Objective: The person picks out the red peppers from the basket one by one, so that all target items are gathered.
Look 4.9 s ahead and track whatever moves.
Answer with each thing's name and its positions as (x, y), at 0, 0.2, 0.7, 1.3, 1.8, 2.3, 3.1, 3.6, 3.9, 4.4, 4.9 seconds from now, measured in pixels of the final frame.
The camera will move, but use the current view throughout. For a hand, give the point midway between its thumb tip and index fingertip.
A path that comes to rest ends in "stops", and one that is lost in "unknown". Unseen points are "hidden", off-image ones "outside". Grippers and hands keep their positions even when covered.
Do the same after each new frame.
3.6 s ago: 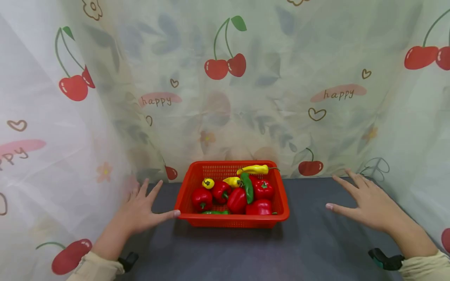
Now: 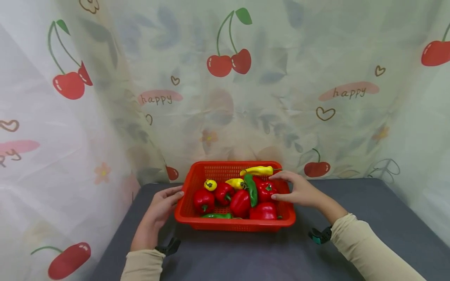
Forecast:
red bell pepper: (267, 191) (267, 191) (267, 191) (267, 190) (267, 190) (269, 186) (278, 184) (300, 183) (311, 186) (328, 189) (336, 189)
right hand: (269, 186) (267, 185) (261, 187) (259, 189) (259, 191) (262, 184) (278, 176) (303, 175) (314, 177) (331, 181) (340, 180)

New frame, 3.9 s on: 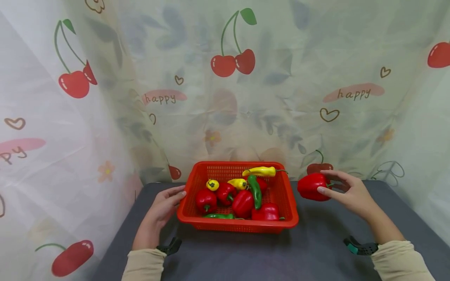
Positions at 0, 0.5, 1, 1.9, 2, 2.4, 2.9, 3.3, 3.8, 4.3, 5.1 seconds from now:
red bell pepper: (314, 187) (331, 191) (339, 190) (366, 191) (368, 192) (377, 196) (384, 200) (383, 200) (381, 204) stops
right hand: (317, 179) (335, 182) (343, 182) (369, 183) (372, 184) (382, 189) (390, 194) (390, 194) (386, 196) (386, 195) (383, 191)

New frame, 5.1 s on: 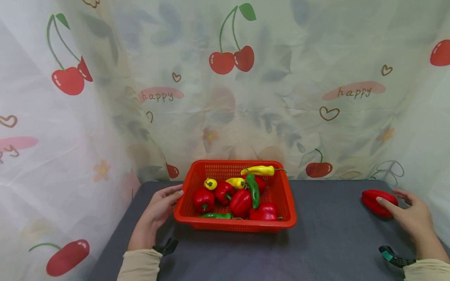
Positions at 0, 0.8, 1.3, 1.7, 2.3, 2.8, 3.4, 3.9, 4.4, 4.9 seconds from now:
red bell pepper: (264, 212) (264, 212) (264, 212) (264, 212) (264, 212) (264, 212) (263, 211) (263, 211) (262, 207) (271, 203)
right hand: (382, 191) (325, 180) (290, 187) (269, 195) (260, 206) (261, 208) (261, 210) (261, 209) (261, 203) (272, 196)

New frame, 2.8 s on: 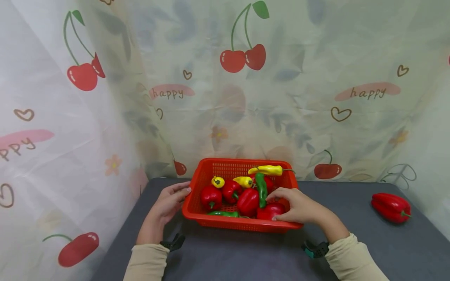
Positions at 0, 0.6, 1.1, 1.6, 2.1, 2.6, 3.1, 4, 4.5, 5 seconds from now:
red bell pepper: (271, 212) (270, 211) (270, 211) (270, 207) (279, 204) (294, 200) (319, 201) (381, 221) (400, 229) (406, 234)
right hand: (268, 208) (269, 210) (268, 209) (269, 202) (280, 196) (297, 190) (322, 192) (378, 209) (400, 213) (404, 219)

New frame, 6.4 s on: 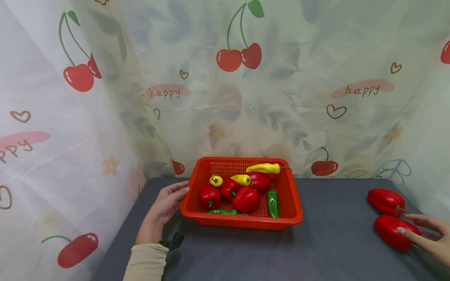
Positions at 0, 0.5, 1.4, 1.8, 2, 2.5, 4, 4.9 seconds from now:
right hand: (397, 214) (383, 206) (311, 186) (279, 178) (274, 175) (252, 177) (243, 195) (244, 191)

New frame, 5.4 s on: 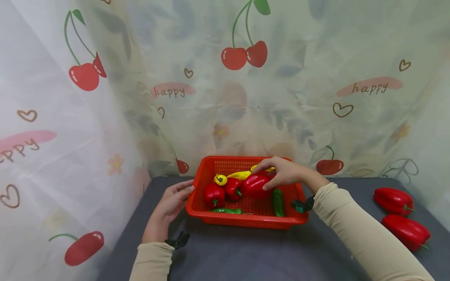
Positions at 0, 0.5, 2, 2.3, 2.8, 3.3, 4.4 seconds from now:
red bell pepper: (257, 186) (272, 171) (329, 173) (335, 176) (347, 184) (353, 190) (358, 198)
right hand: (257, 179) (272, 167) (332, 169) (336, 172) (343, 178) (350, 182) (353, 186)

